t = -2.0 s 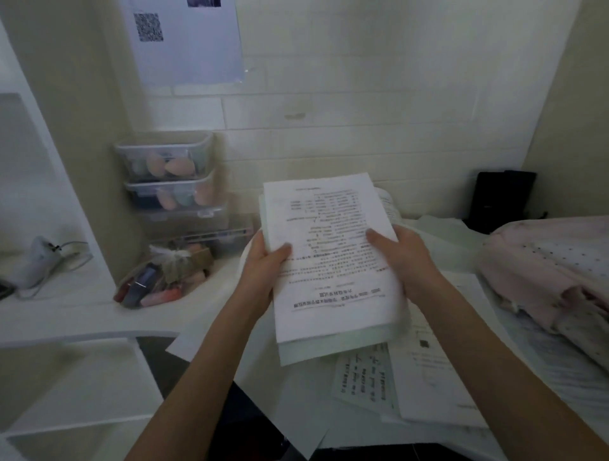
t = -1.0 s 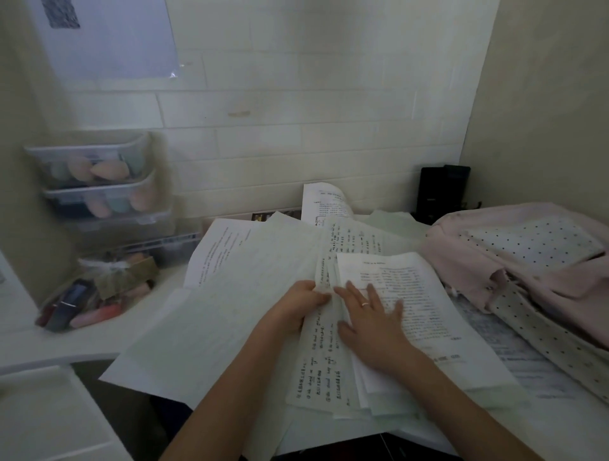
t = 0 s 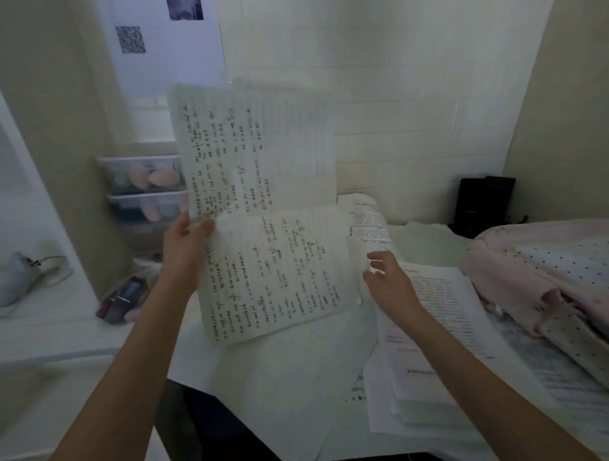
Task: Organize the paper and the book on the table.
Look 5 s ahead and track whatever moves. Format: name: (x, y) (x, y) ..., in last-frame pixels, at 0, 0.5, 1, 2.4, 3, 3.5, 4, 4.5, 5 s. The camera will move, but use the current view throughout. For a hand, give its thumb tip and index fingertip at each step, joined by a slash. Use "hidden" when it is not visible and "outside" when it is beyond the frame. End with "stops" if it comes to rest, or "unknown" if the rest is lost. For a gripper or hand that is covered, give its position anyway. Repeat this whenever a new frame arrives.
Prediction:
stack of printed papers: (438, 347) (438, 347) (438, 347) (438, 347) (416, 378) (481, 217) (482, 265) (470, 360) (456, 332)
green handwritten sheet: (265, 214) (258, 214) (290, 293) (404, 301) (445, 348) (443, 230) (476, 266) (470, 361) (460, 330)
green handwritten sheet: (285, 380) (285, 380) (285, 380) (285, 380) (285, 380) (285, 380) (285, 380) (314, 340) (282, 290)
left hand: (211, 220)/(215, 207) (192, 231)/(198, 217) (202, 242)/(209, 249) (347, 264)/(352, 264) (411, 310)/(405, 302) (396, 222)/(393, 217) (387, 290)/(382, 288) (282, 302)/(254, 279) (232, 272)/(235, 275)
right hand: (364, 269)/(366, 253) (326, 219)/(330, 205) (364, 236)/(354, 237) (417, 268)/(427, 241) (487, 330)/(472, 313) (478, 237)/(476, 222) (502, 260)/(496, 261) (416, 321)/(402, 295) (344, 293)/(359, 271)

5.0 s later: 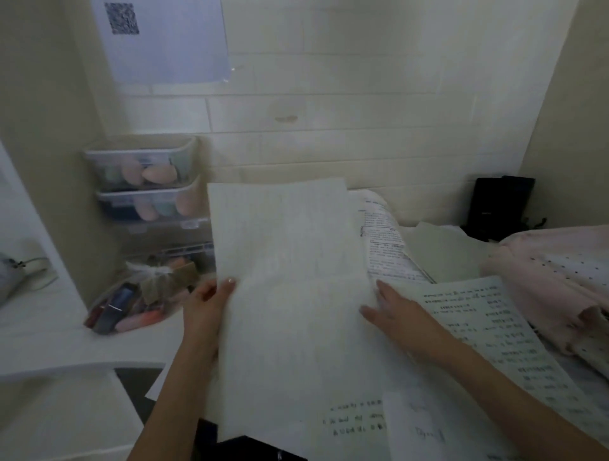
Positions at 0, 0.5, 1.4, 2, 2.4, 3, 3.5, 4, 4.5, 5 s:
green handwritten sheet: (295, 309) (323, 327) (352, 299) (370, 255) (382, 229) (370, 227) (372, 229) (369, 218) (300, 249) (370, 251)
white printed sheet: (160, 385) (160, 385) (257, 335) (246, 260) (295, 285) (350, 227) (350, 229) (359, 251) (321, 331) (454, 199)
left hand: (235, 279)/(237, 281) (244, 301)/(248, 302) (256, 286)/(225, 270) (200, 255)/(198, 244) (256, 279)/(256, 270) (371, 268)/(359, 250) (386, 298)/(409, 287) (374, 309)/(391, 295) (317, 272)/(312, 265) (351, 267)/(332, 245)
right hand: (357, 304)/(372, 278) (370, 297)/(358, 281) (400, 280)/(397, 276) (417, 271)/(415, 266) (420, 271)/(419, 264) (362, 277)/(357, 245) (373, 268)/(370, 253) (385, 278)/(381, 240) (350, 286)/(337, 269) (436, 246)/(414, 228)

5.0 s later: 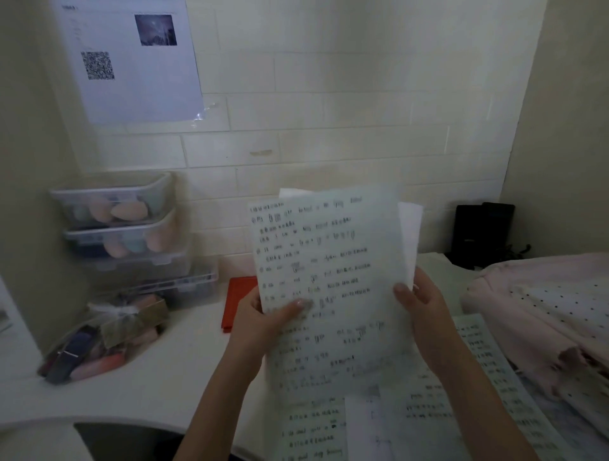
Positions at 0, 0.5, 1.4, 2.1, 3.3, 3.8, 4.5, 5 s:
green handwritten sheet: (333, 290) (360, 268) (382, 298) (327, 330) (349, 408) stops
white printed sheet: (409, 238) (323, 186) hidden hidden hidden hidden hidden hidden
green handwritten sheet: (309, 428) (309, 428) (288, 377) (258, 328) (264, 233) (321, 259) (334, 320) (345, 335)
left hand: (313, 307)/(296, 283) (329, 307)/(321, 285) (271, 311)/(274, 315) (281, 235)/(277, 240) (202, 227)/(223, 228) (270, 250)/(305, 256) (277, 252)/(291, 260) (293, 283)/(290, 252)
right hand: (394, 287)/(381, 263) (375, 289)/(382, 270) (405, 307)/(415, 306) (360, 325)/(357, 290) (355, 311)/(341, 290) (342, 295)/(339, 267) (390, 291)/(399, 278) (405, 285)/(405, 275)

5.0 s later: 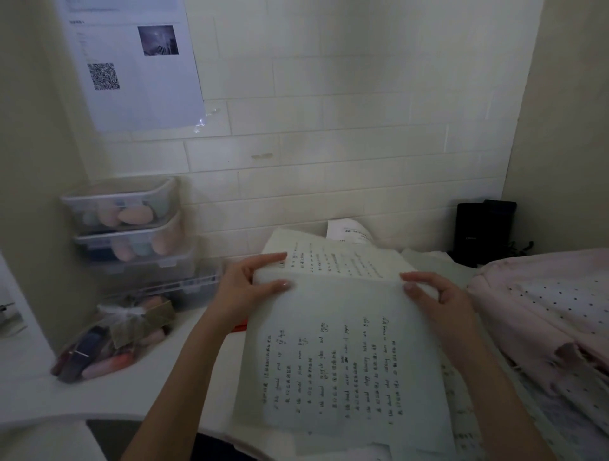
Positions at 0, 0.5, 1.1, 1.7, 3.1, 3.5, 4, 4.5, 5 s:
green handwritten sheet: (347, 403) (347, 403) (357, 362) (314, 393) (311, 402) (311, 402) (311, 402) hidden hidden
white printed sheet: hidden (285, 384) (323, 276) (266, 371) hidden hidden hidden hidden hidden
green handwritten sheet: (343, 333) (351, 315) (430, 242) (312, 312) (283, 329) (284, 365) stops
blank green sheet: (438, 266) (438, 266) (438, 266) (438, 266) (351, 228) (332, 274) (323, 277) (317, 275) (299, 261)
left hand: (293, 283)/(290, 253) (277, 242)/(275, 238) (320, 331)/(286, 305) (270, 296)/(275, 312) (284, 318)/(287, 311) (254, 297)/(267, 298) (253, 309)/(262, 304) (278, 309)/(288, 306) (258, 295)/(295, 303)
right hand: (403, 283)/(403, 274) (409, 273)/(418, 266) (462, 277)/(465, 265) (330, 362)/(306, 332) (338, 288)/(322, 276) (320, 324)/(296, 313) (351, 313)/(367, 273) (382, 306)/(359, 278) (354, 301)/(346, 282)

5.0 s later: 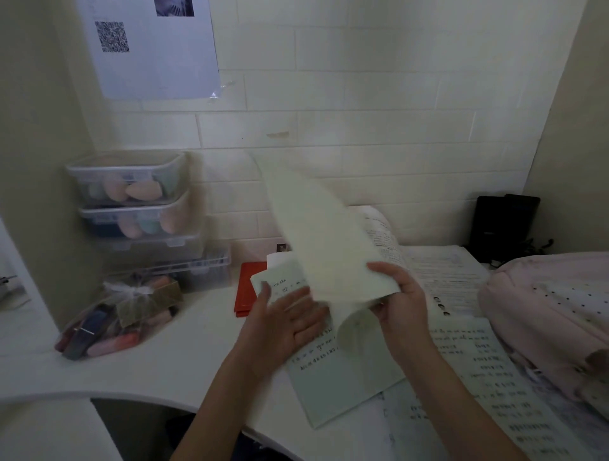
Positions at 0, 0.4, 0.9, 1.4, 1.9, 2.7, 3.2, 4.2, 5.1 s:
white printed sheet: hidden hidden hidden (290, 257) (314, 207) hidden hidden hidden hidden
green handwritten sheet: (333, 356) (333, 356) (333, 356) (267, 287) (273, 255) hidden hidden hidden hidden
blank green sheet: (328, 247) (307, 264) (313, 296) (350, 350) (337, 312) (342, 274) (310, 300) (300, 326) hidden
white sheet with dense print: (414, 266) (414, 266) (414, 266) (414, 266) (414, 266) (414, 266) (414, 266) (408, 220) (305, 327)
left hand: (271, 280)/(309, 291) (238, 277)/(274, 270) (236, 274)/(272, 266) (307, 316)/(298, 292) (282, 291)/(246, 273) (305, 274)/(298, 261) (283, 304)/(278, 295) (274, 325)/(238, 285) (273, 321)/(269, 301)
right hand: (372, 292)/(367, 272) (402, 282)/(358, 265) (374, 306)/(367, 285) (366, 304)/(382, 306) (363, 293)/(364, 283) (375, 266)/(376, 266) (348, 284)/(347, 268) (427, 262)/(426, 247) (344, 323)/(353, 301)

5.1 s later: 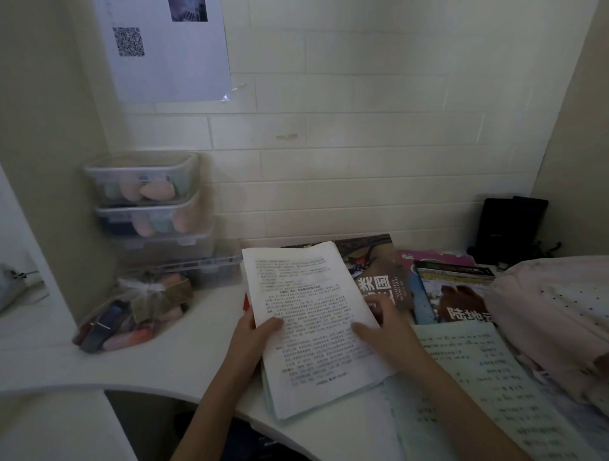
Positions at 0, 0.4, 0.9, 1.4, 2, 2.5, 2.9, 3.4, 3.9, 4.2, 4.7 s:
stack of printed papers: (476, 394) (476, 394) (476, 394) (476, 394) outside hidden hidden hidden hidden hidden hidden
white sheet with dense print: (314, 325) (321, 304) (344, 330) (421, 330) outside outside outside outside outside outside (230, 460)
white worksheet with diagrams: hidden hidden hidden hidden hidden outside outside outside (484, 420) (452, 433) (409, 418)
left hand: (282, 319)/(278, 299) (290, 299)/(284, 274) (324, 311)/(320, 281) (358, 280)/(364, 274) (440, 395)/(412, 379) (381, 348)/(359, 325) (385, 372)/(389, 353) (370, 340)/(374, 317) (295, 332)/(299, 306) (252, 340)/(258, 320) (227, 338)/(231, 314)
right hand: (352, 322)/(360, 300) (351, 291)/(356, 280) (375, 288)/(373, 257) (435, 264)/(433, 260) (519, 404)/(533, 387) (489, 391)/(503, 366) (478, 389)/(493, 369) (500, 360)/(488, 356) (477, 410)/(516, 373) (452, 396)/(479, 359) (430, 377)/(474, 341)

